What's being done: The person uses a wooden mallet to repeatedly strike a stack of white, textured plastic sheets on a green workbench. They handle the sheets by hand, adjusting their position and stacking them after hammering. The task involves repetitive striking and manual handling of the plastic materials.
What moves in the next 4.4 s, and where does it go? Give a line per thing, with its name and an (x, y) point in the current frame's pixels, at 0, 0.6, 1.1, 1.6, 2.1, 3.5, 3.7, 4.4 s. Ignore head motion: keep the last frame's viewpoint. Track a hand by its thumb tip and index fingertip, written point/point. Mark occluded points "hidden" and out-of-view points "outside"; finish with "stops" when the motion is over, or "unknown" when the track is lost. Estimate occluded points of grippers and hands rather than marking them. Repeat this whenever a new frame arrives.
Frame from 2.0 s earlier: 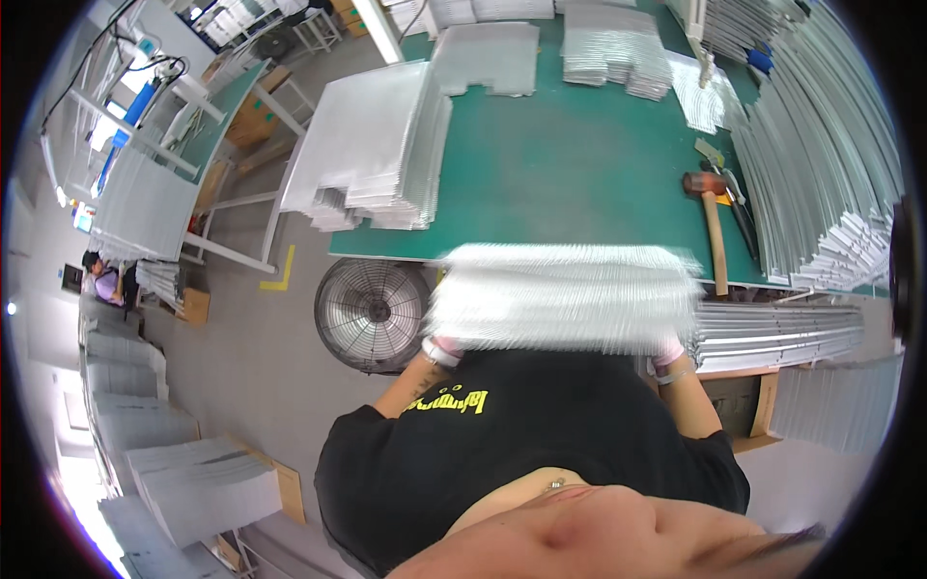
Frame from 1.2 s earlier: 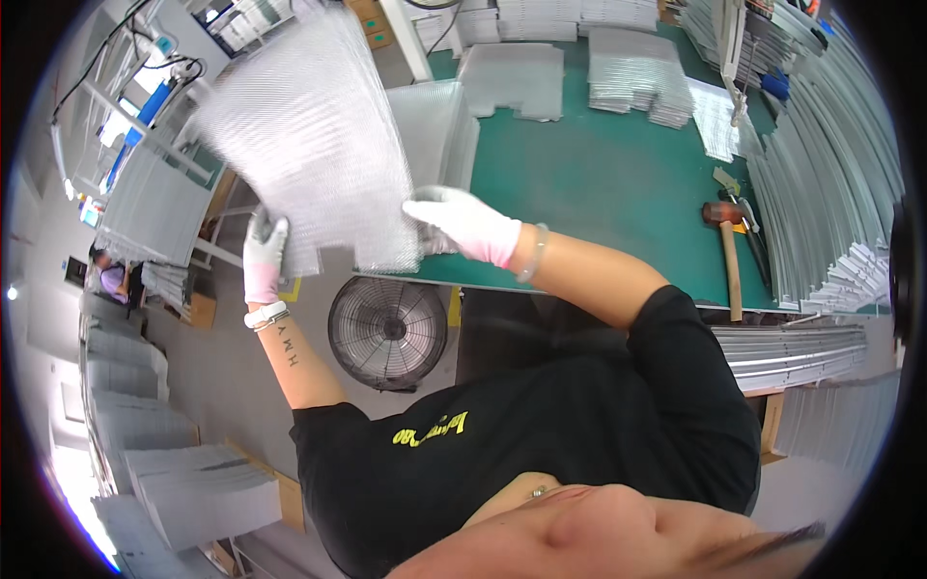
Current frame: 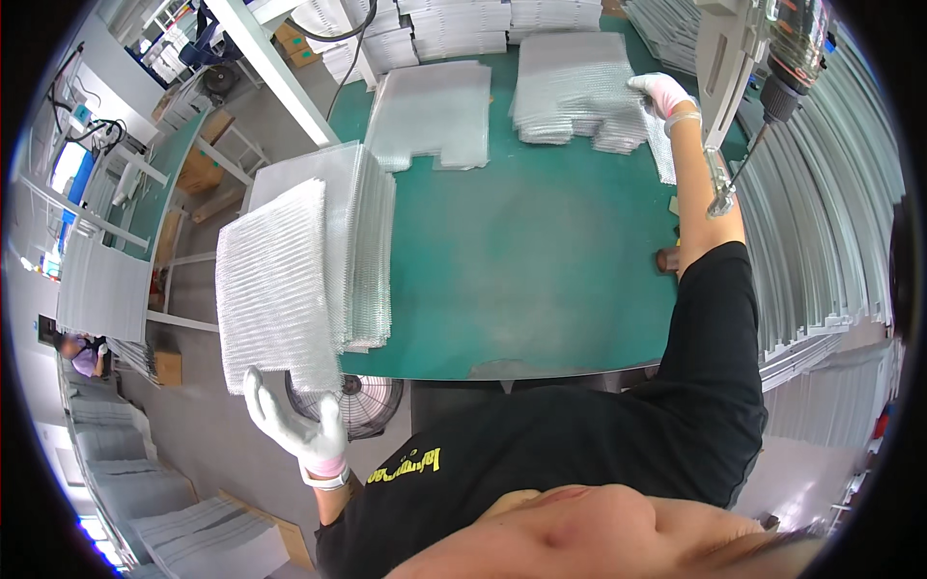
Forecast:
stack of notched silver-white mesh sheets: (575, 74) (577, 73) (578, 78) (584, 76) (582, 72) (600, 43) (608, 119) (527, 291)
left hand: (323, 391)/(256, 383) (373, 404)/(325, 383) (387, 393)/(340, 368) (392, 387)/(344, 360) (395, 383)/(357, 355) (582, 135)/(564, 103) (471, 186)/(496, 175) (463, 309)/(433, 284)
right hand: (628, 82)/(630, 86) (622, 80)/(617, 81) (618, 93)/(622, 92) (624, 94)/(622, 93) (622, 78)/(625, 67) (673, 63)/(665, 44) (685, 168)/(675, 135) (586, 311)/(617, 278)

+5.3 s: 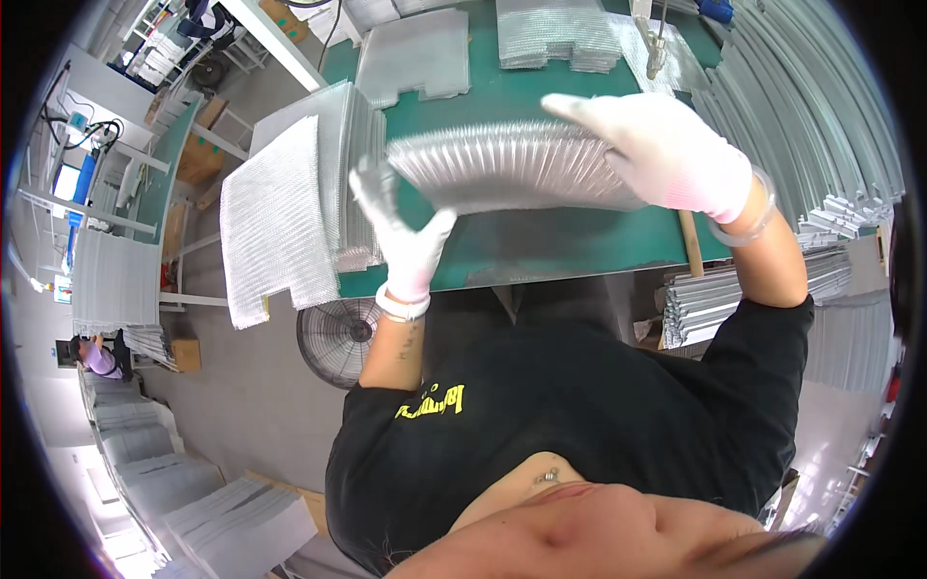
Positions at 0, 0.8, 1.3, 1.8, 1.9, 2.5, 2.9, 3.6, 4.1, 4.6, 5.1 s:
stack of notched silver-white mesh sheets: (514, 164) (562, 174) (556, 187) (555, 177) (551, 176) (538, 185) (535, 185) (528, 166) stops
wooden-handled mallet with reddish-brown head: (687, 220) (687, 220) (687, 220) (687, 220) (687, 220) (687, 220) (679, 185) (636, 233) (672, 217) (653, 214) (622, 237)
left hand: (457, 213)/(362, 172) (479, 198)/(441, 160) (460, 217)/(417, 158) (475, 202)/(444, 164) (469, 195)/(438, 160) (527, 112)/(529, 73) (558, 143)/(554, 113) (596, 197)/(602, 165) unknown
right hand: (619, 137)/(564, 94) (677, 189)/(717, 105) (658, 191)/(712, 119) (664, 174)/(702, 125) (667, 177)/(699, 129) (612, 219)/(611, 219) (671, 209)/(686, 185) (657, 280)/(659, 239) (663, 266)/(682, 228) (654, 273)/(663, 230) (639, 286)/(641, 244)

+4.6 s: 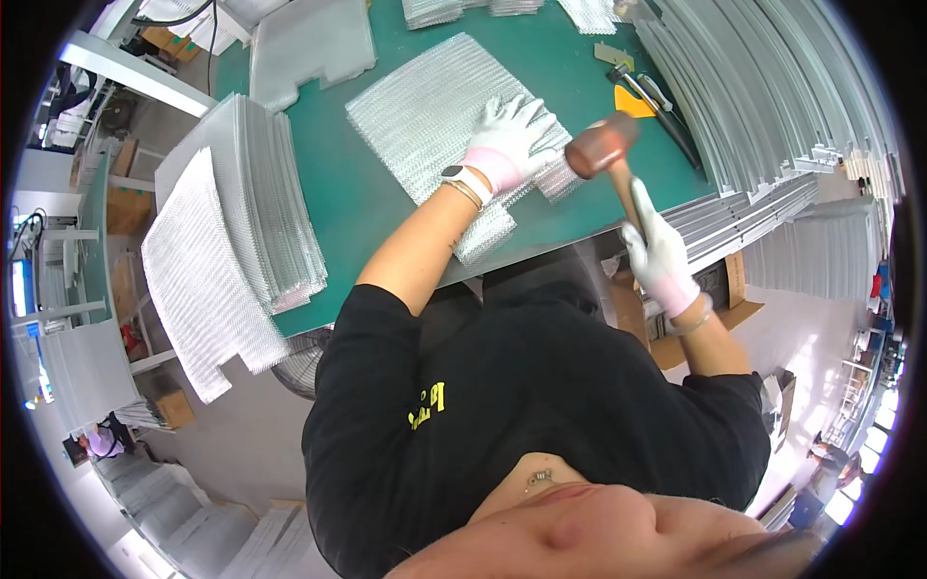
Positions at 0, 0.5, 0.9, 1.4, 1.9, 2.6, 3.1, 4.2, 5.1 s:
stack of notched silver-white mesh sheets: (461, 138) (461, 138) (457, 136) (467, 142) (465, 143) (478, 131) (478, 131) (422, 175) (425, 160)
wooden-handled mallet with reddish-brown head: (618, 174) (585, 202) (596, 192) (537, 249) (535, 249) (557, 249) (601, 207) (563, 91) (601, 31)
left hand: (550, 154)/(549, 115) (548, 153)/(547, 115) (528, 155)/(530, 127) (501, 181)/(505, 149) (483, 197)/(490, 168) (520, 184)/(519, 151) (538, 196)/(525, 148) (470, 121)/(467, 91) (474, 110)/(471, 82)
right hand: (625, 231)/(629, 184) (609, 245)/(605, 201) (617, 241)/(613, 194) (572, 284)/(568, 247) (586, 285)/(574, 236) (598, 271)/(588, 236) (618, 248)/(617, 198) (579, 108)/(566, 67) (597, 77)/(590, 39)

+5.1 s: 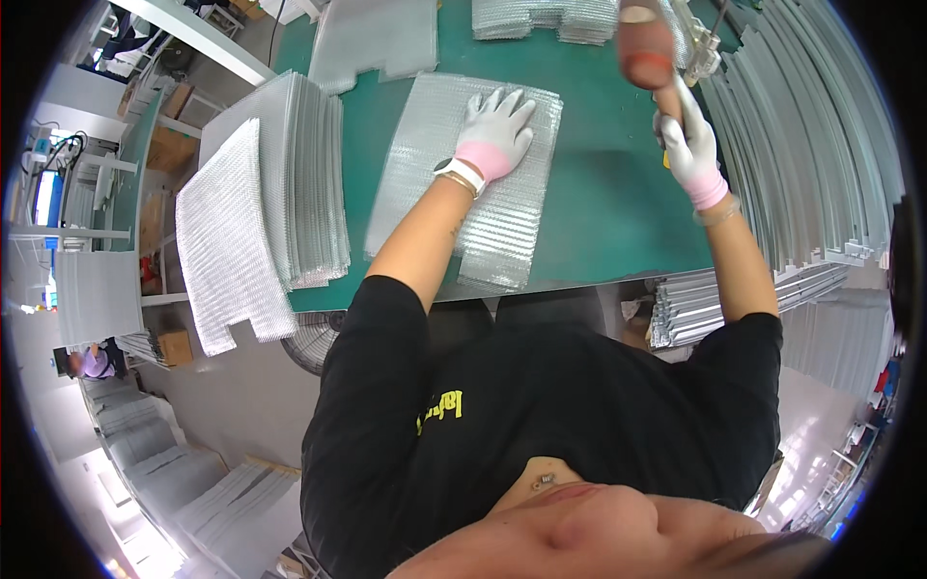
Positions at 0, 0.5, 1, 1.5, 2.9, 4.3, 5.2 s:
stack of notched silver-white mesh sheets: (469, 174) (469, 174) (469, 174) (469, 174) (469, 174) (499, 176) (499, 174)
wooden-handled mallet with reddish-brown head: (662, 87) (583, 163) (575, 203) (635, 179) (659, 208) (625, 245) (656, 220)
left hand: (528, 132)/(530, 103) (535, 129)/(535, 100) (534, 157)/(530, 127) (530, 177)/(530, 151) (543, 227)/(541, 177) (532, 148)/(545, 111) (585, 158)/(556, 109)
right hand: (652, 126)/(654, 86) (621, 180)/(613, 140) (621, 232)/(607, 190) (639, 229)/(643, 173) (660, 253)/(664, 223) (669, 275)/(661, 237) (671, 256)/(661, 221)

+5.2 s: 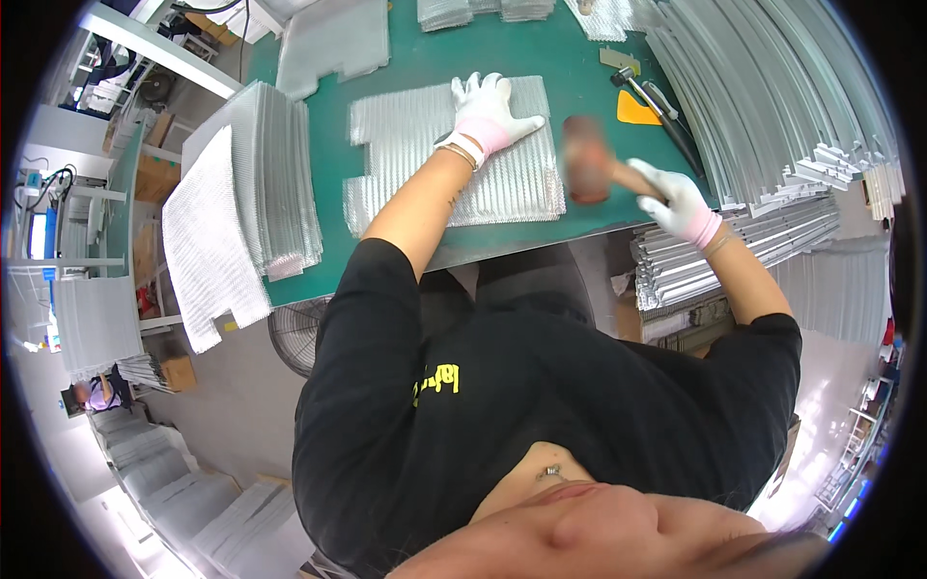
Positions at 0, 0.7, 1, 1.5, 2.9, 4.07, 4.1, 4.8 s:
stack of notched silver-white mesh sheets: (455, 153) (460, 170) (459, 171) (459, 171) (477, 174) stops
wooden-handled mallet with reddish-brown head: (616, 172) (615, 178) (589, 183) (598, 132) (620, 100) (658, 108) (666, 125) (652, 137)
left hand: (539, 127)/(505, 86) (540, 145)/(529, 115) (542, 146)/(529, 120) (538, 143)/(529, 122) (539, 110)/(541, 85) (532, 147)/(534, 117) (532, 148)/(534, 117) (514, 209)/(521, 174)
right hand: (638, 206)/(620, 172) (633, 213)/(618, 171) (629, 206)/(615, 166) (639, 163)/(628, 126) (644, 139)/(644, 101) (653, 147)/(648, 104) (647, 159)/(641, 118) (661, 183)/(667, 133)

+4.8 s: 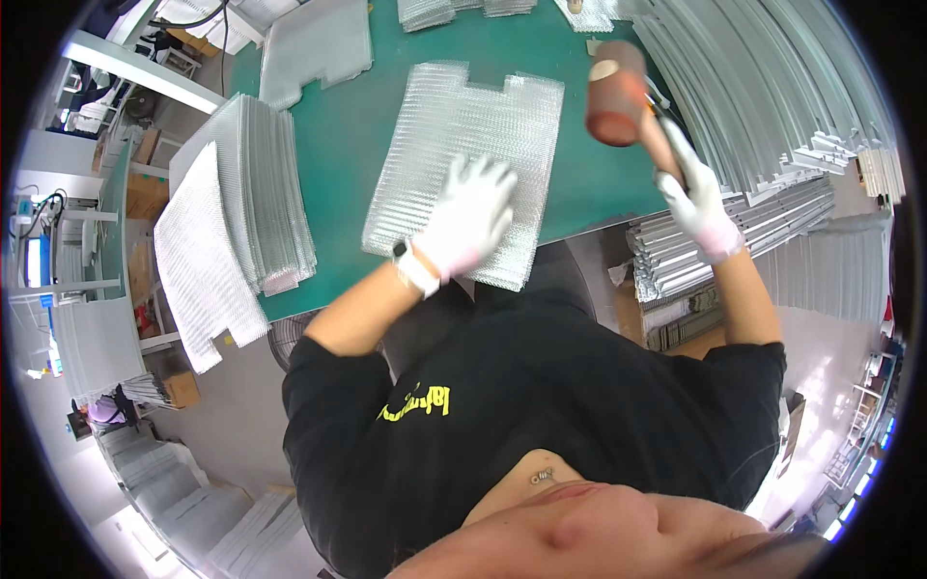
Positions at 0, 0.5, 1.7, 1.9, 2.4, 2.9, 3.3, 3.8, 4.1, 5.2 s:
stack of notched silver-white mesh sheets: (468, 171) (468, 171) (465, 148) (461, 153) (424, 173) (419, 175) (419, 175) (415, 192) (423, 182) (423, 182)
wooden-handled mallet with reddish-brown head: (642, 126) (573, 177) (661, 173) (679, 199) (644, 159) (578, 197) (600, 89) outside hidden hidden
left hand: (506, 209)/(510, 173) (515, 214)/(511, 176) (550, 202)/(534, 153) (509, 231)/(520, 188) (501, 191)/(492, 149) (504, 193)/(495, 149) (519, 190)/(513, 159) (512, 250)/(507, 217) (513, 252)/(512, 220) (524, 259)/(512, 216)
right hand: (654, 173)/(657, 121) (626, 209)/(609, 171) (649, 225)/(667, 185) (654, 239)/(680, 209) (638, 206)/(638, 160) (629, 202)/(600, 172) (623, 134)/(624, 106) outside unknown

